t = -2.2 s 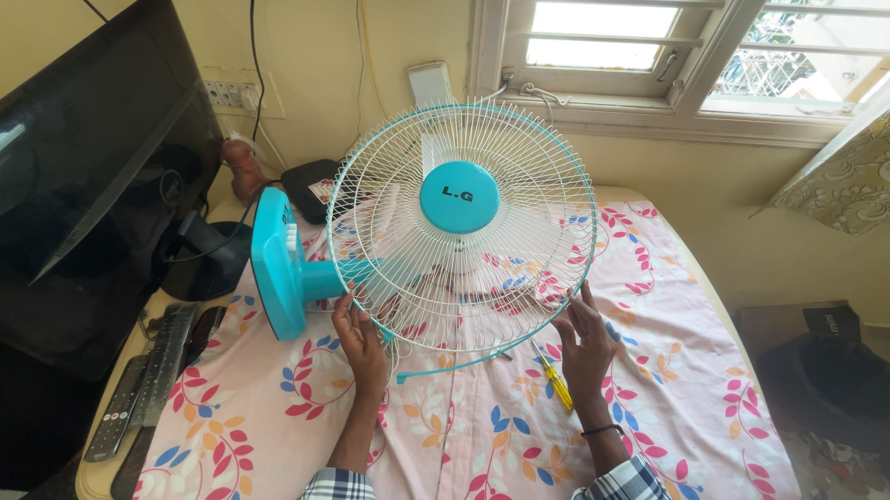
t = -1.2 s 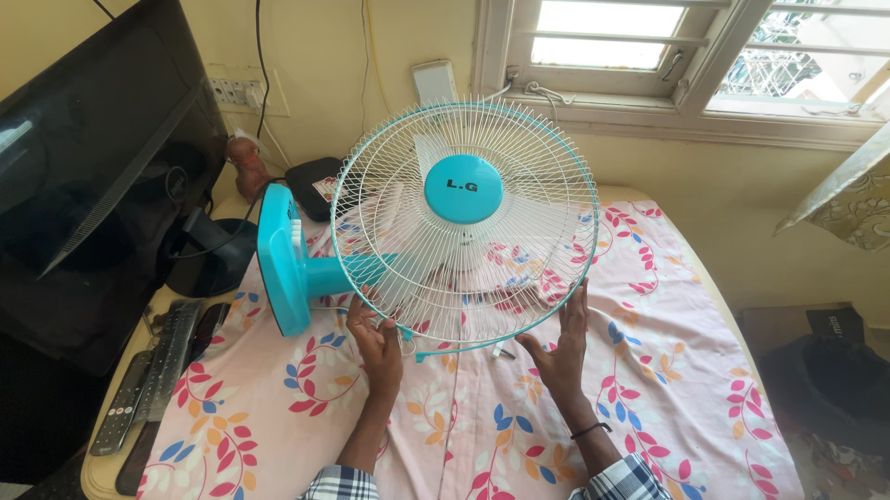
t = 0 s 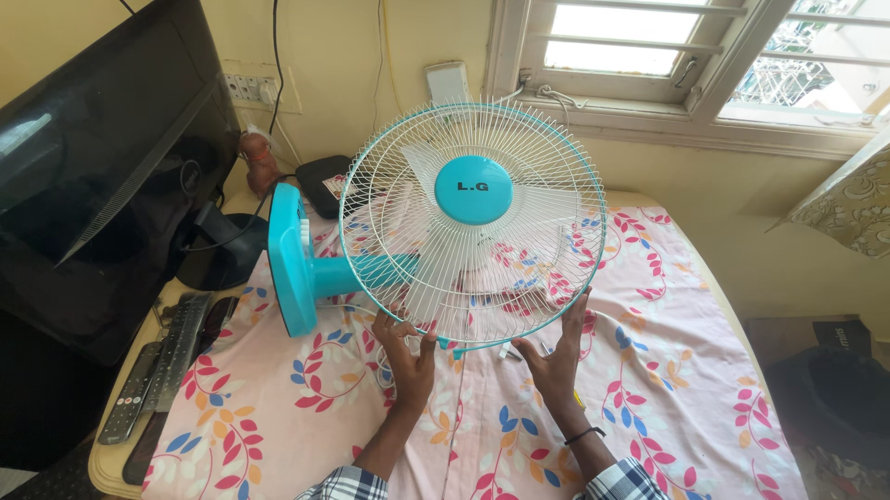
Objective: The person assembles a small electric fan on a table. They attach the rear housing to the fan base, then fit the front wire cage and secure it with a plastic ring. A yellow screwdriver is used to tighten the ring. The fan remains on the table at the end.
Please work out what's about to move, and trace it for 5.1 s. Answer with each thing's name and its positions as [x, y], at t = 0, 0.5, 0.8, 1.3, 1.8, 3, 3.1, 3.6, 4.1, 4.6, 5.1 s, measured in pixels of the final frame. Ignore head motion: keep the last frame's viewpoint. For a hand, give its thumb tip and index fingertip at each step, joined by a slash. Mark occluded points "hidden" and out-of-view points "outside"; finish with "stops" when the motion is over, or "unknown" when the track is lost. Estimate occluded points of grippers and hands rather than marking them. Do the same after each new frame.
teal plastic ring: [489, 344] [490, 341] [489, 339] [490, 337] [489, 335] [483, 332] [481, 333] [475, 330] [473, 329] [470, 329] [482, 331]
left hand: [432, 333]/[410, 323] [446, 338]/[421, 331] [443, 338]/[430, 332] [476, 350]/[440, 336] [470, 344]/[446, 339] [459, 339]/[435, 334] [459, 341]/[435, 337] [447, 336]/[426, 332] [437, 333]/[415, 327] [430, 332]/[410, 326] [461, 338]/[438, 334]
right hand: [508, 340]/[580, 292] [489, 340]/[581, 303] [483, 340]/[575, 306] [485, 334]/[569, 305] [482, 335]/[567, 307] [495, 365]/[493, 356] [485, 372]/[482, 365] [461, 386]/[457, 379] [423, 410]/[396, 405] [434, 395]/[432, 387] [495, 353]/[494, 341]

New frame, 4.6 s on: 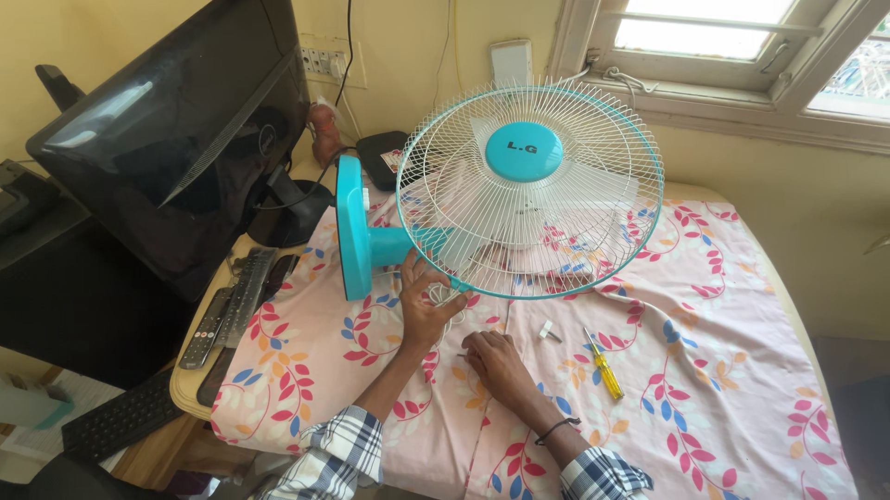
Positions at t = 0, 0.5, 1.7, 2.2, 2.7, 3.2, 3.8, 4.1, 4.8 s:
teal plastic ring: [508, 297] [519, 299] [523, 308] stops
small metal screw: hidden [523, 313] [509, 311] stops
left hand: [469, 296]/[451, 289] [498, 304]/[476, 298] [504, 312]/[483, 307] [505, 314]/[484, 308] [505, 314]/[483, 309] [504, 316]/[485, 309] [506, 318]/[488, 311] [502, 316]/[486, 308] [481, 310]/[486, 307]
right hand: [468, 357]/[467, 350] [530, 322]/[530, 310] [510, 315]/[516, 314] [513, 314]/[517, 318] [510, 316]/[515, 320] [513, 315]/[518, 317] [511, 317]/[511, 317] [505, 320]/[507, 314] [500, 320]/[506, 311]

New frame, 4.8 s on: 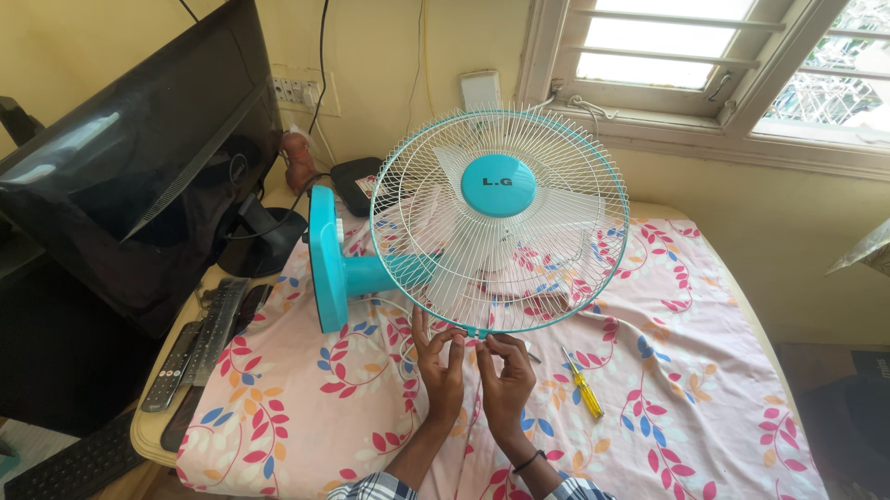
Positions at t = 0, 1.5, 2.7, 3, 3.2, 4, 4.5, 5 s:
teal plastic ring: [503, 332] [512, 336] [526, 330] [524, 330] stops
small metal screw: [484, 335] [493, 340] [510, 335] [506, 334] [505, 335] [494, 335] stops
left hand: [460, 338]/[465, 336] [481, 335]/[429, 311] [500, 331]/[444, 316] [454, 331]/[440, 318] [426, 344]/[425, 331] [406, 363]/[412, 358] [400, 359]/[400, 349] [470, 335]/[458, 332]
right hand: [480, 348]/[486, 339] [484, 347]/[501, 345] [502, 341]/[517, 337] [502, 343]/[518, 335] [500, 343]/[518, 335] [488, 342]/[506, 339] stops

